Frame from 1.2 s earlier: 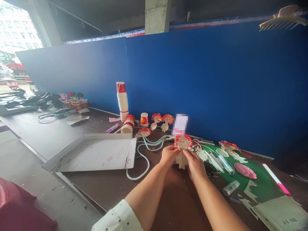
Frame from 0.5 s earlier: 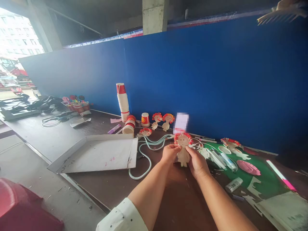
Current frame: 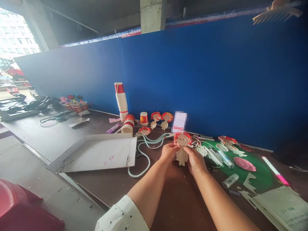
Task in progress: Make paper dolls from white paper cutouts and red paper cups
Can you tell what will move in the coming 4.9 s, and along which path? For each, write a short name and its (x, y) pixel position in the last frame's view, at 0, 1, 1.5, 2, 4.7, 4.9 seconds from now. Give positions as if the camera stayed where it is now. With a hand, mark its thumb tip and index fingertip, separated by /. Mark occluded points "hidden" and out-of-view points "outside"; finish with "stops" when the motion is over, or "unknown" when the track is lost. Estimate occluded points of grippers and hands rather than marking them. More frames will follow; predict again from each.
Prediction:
paper doll head with red fringe: (183, 139) (192, 139) (187, 141) (186, 141) hidden (183, 154)
white paper doll body cutout: (182, 156) (189, 155) (189, 158) (189, 157) (186, 169) (186, 169)
white glue tube: (231, 181) (231, 181) (231, 181) (231, 181) (195, 145) (195, 145)
left hand: (184, 144)/(180, 147) (181, 145)/(183, 144) (184, 148)/(187, 149) (184, 149)/(187, 151) unknown
right hand: (183, 146)/(182, 146) (190, 145)/(191, 145) (187, 147)/(187, 147) (186, 149)/(188, 149) (189, 147)/(190, 142) (189, 148)/(189, 144)

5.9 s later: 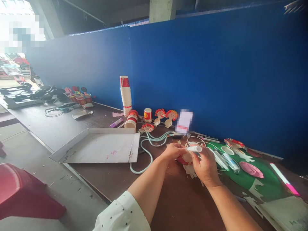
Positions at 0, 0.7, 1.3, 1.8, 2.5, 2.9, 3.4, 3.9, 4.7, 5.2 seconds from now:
white glue tube: (194, 149) (200, 148) (196, 148) (197, 148) (196, 148) (205, 147) (203, 147) (199, 147) (199, 145) (208, 144)
right hand: (191, 151)/(190, 146) (194, 150)/(194, 145) (192, 151)/(191, 147) (192, 151)/(191, 146) (191, 151)/(192, 147) (197, 148)/(198, 148) (196, 148)/(197, 149) (193, 149)/(194, 148) (193, 148)/(195, 149) (202, 145)/(202, 147)

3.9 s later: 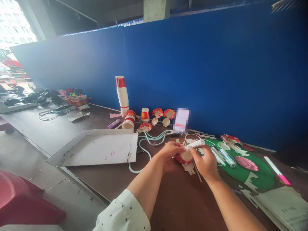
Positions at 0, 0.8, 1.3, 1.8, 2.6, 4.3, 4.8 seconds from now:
paper doll head with red fringe: (185, 155) (186, 157) (187, 156) (176, 137) (179, 138) (192, 138) (192, 138)
white paper doll body cutout: (189, 168) (189, 168) (189, 168) (189, 168) (187, 166) hidden (200, 159)
white glue tube: (196, 144) (196, 142) (205, 141) (212, 160) (203, 173) stops
left hand: (187, 150)/(186, 150) (187, 152)/(186, 151) (189, 150)/(186, 150) (176, 133)/(175, 135) (179, 137)/(179, 138) (190, 147)/(194, 146) (191, 147)/(194, 146)
right hand: (190, 146)/(192, 145) (191, 145)/(192, 146) (199, 142)/(199, 143) (212, 165)/(214, 166) (188, 157)/(191, 158) unknown

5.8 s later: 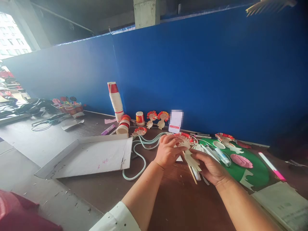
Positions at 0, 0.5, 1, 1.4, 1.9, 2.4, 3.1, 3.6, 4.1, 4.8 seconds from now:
paper doll head with red fringe: (185, 140) (187, 140) (188, 141) (192, 139) (190, 139) (184, 139) (183, 139) (184, 140) (187, 141) (188, 142)
white paper doll body cutout: (192, 161) (193, 161) (193, 163) (192, 158) (188, 157) (185, 158) (184, 157) (184, 158) (186, 160) (187, 159)
left hand: (185, 150)/(187, 149) (186, 151)/(189, 150) (186, 152)/(189, 151) (177, 146)/(183, 137) (187, 147)/(185, 148) (185, 145)/(182, 149) (185, 146)/(182, 148) (185, 147)/(182, 149) (187, 148)/(183, 151) (188, 147)/(185, 148)
right hand: (190, 155)/(189, 150) (192, 150)/(189, 151) (191, 149)/(188, 151) (193, 146)/(192, 148) (191, 146)/(189, 146) (190, 145)/(185, 147) (185, 149)/(185, 148) (186, 150)/(185, 148) (186, 147)/(185, 147) (186, 146)/(185, 147)

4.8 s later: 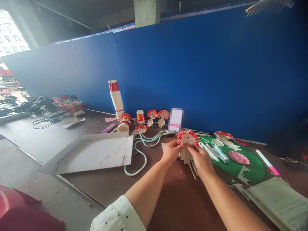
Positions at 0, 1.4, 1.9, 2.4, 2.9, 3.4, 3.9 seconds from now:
left hand: (187, 144)/(185, 145) (182, 139)/(180, 143) (181, 140)/(180, 144) stops

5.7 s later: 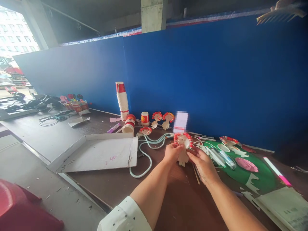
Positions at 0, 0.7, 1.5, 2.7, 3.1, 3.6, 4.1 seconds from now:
paper doll head with red fringe: (183, 141) (180, 138) (181, 140) (190, 143) (189, 143) (205, 154) (203, 155)
left hand: (186, 144)/(184, 147) (182, 142)/(182, 145) (184, 143)/(183, 146) (188, 144)/(187, 151) (190, 148)/(187, 151) (193, 149)/(197, 148) (193, 149)/(197, 148)
right hand: (186, 151)/(189, 146) (185, 151)/(187, 146) (185, 149)/(187, 143) (194, 146)/(197, 144) (193, 145)/(195, 143) (209, 143)/(201, 141) (222, 142)/(203, 142)

